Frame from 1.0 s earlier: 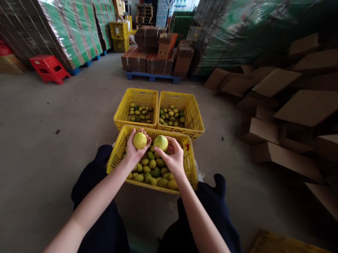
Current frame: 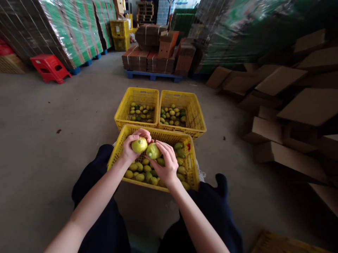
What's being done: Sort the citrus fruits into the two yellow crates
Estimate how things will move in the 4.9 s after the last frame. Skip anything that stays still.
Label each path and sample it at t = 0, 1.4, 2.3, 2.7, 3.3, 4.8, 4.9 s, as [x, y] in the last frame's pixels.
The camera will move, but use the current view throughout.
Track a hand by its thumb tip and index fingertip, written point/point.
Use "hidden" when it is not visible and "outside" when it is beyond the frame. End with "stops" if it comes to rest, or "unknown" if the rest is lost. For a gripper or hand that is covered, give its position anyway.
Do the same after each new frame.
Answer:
yellow-green lemon: [153, 151] [157, 146] [158, 149] [165, 151] [168, 150] [148, 156] [146, 115]
yellow lemon: [139, 145] [139, 138] [147, 142] [147, 143] [146, 146] [121, 136] [118, 137]
left hand: [138, 134]/[142, 135] [135, 123]/[143, 135] [147, 131]/[148, 136] unknown
right hand: [150, 155]/[155, 143] [151, 150]/[158, 137] [160, 142]/[159, 144] [167, 141]/[161, 143] [175, 141]/[171, 137] [147, 146]/[144, 148] [146, 138]/[143, 140]

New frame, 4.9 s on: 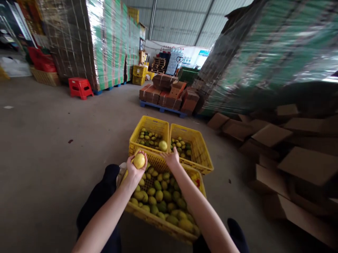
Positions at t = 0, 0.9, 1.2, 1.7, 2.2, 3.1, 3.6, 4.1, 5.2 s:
yellow lemon: [139, 161] [149, 174] [151, 208] [193, 144] hidden hidden hidden hidden hidden
large blemished yellow lemon: hidden hidden hidden hidden hidden hidden [164, 180] [192, 205] [199, 174]
left hand: [136, 156]/[138, 150] [148, 171]/[151, 169] [159, 198]/[157, 197] [186, 148]/[181, 148] unknown
right hand: [160, 167]/[157, 168] [175, 182]/[175, 181] [188, 186]/[188, 185] [200, 197]/[202, 198] [199, 199]/[198, 199] [196, 193]/[194, 196] [193, 189]/[190, 187] [191, 191]/[189, 194] [191, 176]/[195, 168]

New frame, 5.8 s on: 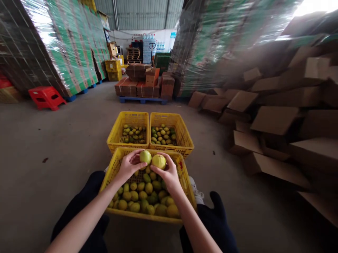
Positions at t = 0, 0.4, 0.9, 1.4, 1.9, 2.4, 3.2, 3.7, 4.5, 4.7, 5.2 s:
left hand: [147, 164]/[144, 150] [147, 169]/[149, 156] [148, 166]/[146, 153] [149, 166]/[146, 152] [148, 164]/[145, 151] [147, 161]/[144, 151] [147, 160]/[150, 160] [144, 155]/[146, 157] [147, 170]/[145, 153] [147, 170]/[145, 153] [147, 165]/[145, 154]
right hand: [150, 166]/[156, 156] [156, 167]/[159, 156] [153, 166]/[154, 154] [153, 166]/[155, 158] [152, 166]/[160, 156] [151, 165]/[161, 154] [163, 156]/[159, 159] [160, 158]/[157, 158] [156, 167]/[164, 153] stops

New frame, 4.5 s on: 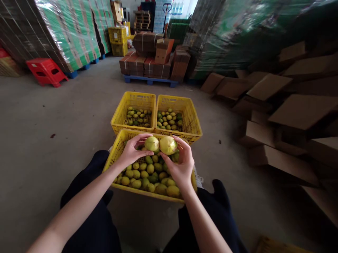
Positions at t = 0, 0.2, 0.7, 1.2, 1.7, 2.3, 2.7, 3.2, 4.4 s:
large blemished yellow lemon: [168, 145] [168, 145] [166, 146] [159, 150] [166, 146] [166, 145] [166, 145] [166, 144] [163, 152]
left hand: [154, 154]/[152, 137] [154, 155]/[152, 137] [154, 150]/[151, 138] [145, 135]/[146, 138] [151, 141]/[152, 141] [151, 149]/[150, 135] [151, 150]/[150, 136] [151, 149]/[149, 135] [147, 140]/[154, 142]
right hand: [163, 152]/[175, 139] [164, 152]/[175, 140] [161, 152]/[172, 138] [163, 145]/[160, 147] [171, 143]/[164, 142] [162, 152]/[169, 138] [164, 151]/[170, 137] [162, 151]/[169, 137] [165, 142]/[160, 144]

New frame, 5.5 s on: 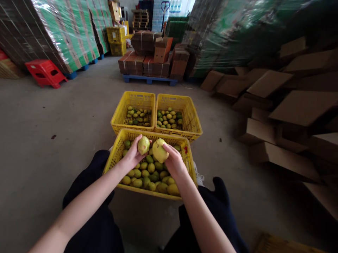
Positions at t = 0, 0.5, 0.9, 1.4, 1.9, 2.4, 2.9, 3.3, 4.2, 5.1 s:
large blemished yellow lemon: [161, 150] [165, 148] [164, 148] [163, 143] [167, 142] [166, 143] [162, 148] [159, 149] [164, 147] [179, 155]
small pale green lemon: [144, 145] [143, 145] [143, 145] [146, 139] [148, 139] [151, 141] [149, 145] [147, 143] [149, 147] [140, 125]
left hand: [142, 134]/[148, 140] [146, 137]/[147, 139] [146, 137]/[148, 141] [141, 132]/[146, 135] [150, 142]/[147, 133] [152, 150]/[152, 135] [147, 138]/[150, 141] [145, 136]/[148, 142] [148, 151]/[151, 138] [128, 131]/[135, 134]
right hand: [163, 143]/[158, 144] [166, 141]/[162, 143] [165, 142]/[160, 143] [169, 142]/[165, 142] [163, 145]/[167, 138] [164, 149]/[170, 135] [162, 145]/[159, 144] [161, 141]/[156, 151] [162, 155]/[166, 138] [179, 153]/[180, 152]

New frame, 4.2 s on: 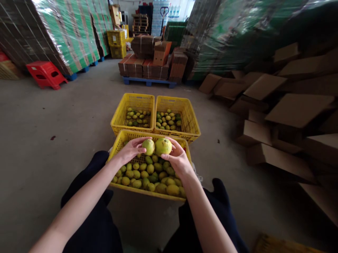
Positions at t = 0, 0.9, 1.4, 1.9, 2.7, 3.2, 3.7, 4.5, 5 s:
large blemished yellow lemon: [163, 147] [177, 155] [167, 164] [176, 132] hidden hidden hidden hidden hidden
small pale green lemon: [148, 147] [139, 126] hidden hidden hidden hidden hidden hidden hidden
large oval yellow-green lemon: hidden hidden hidden hidden hidden [150, 156] [170, 169] [178, 160] [165, 159]
pale yellow lemon: hidden hidden hidden hidden hidden hidden hidden [152, 137] [152, 145]
left hand: [147, 150]/[150, 138] [128, 132]/[135, 135] [133, 172]/[137, 160] [132, 166]/[133, 160] [131, 181]/[132, 173] [152, 162]/[146, 161] [138, 161]/[135, 160] [154, 141]/[153, 133] [153, 150]/[151, 139]
right hand: [161, 155]/[165, 138] [177, 154]/[179, 152] [164, 163]/[166, 162] [183, 131]/[178, 136] [155, 161]/[156, 159] [160, 154]/[159, 155] [173, 156]/[169, 161] [186, 154]/[178, 152] [166, 151]/[162, 151]

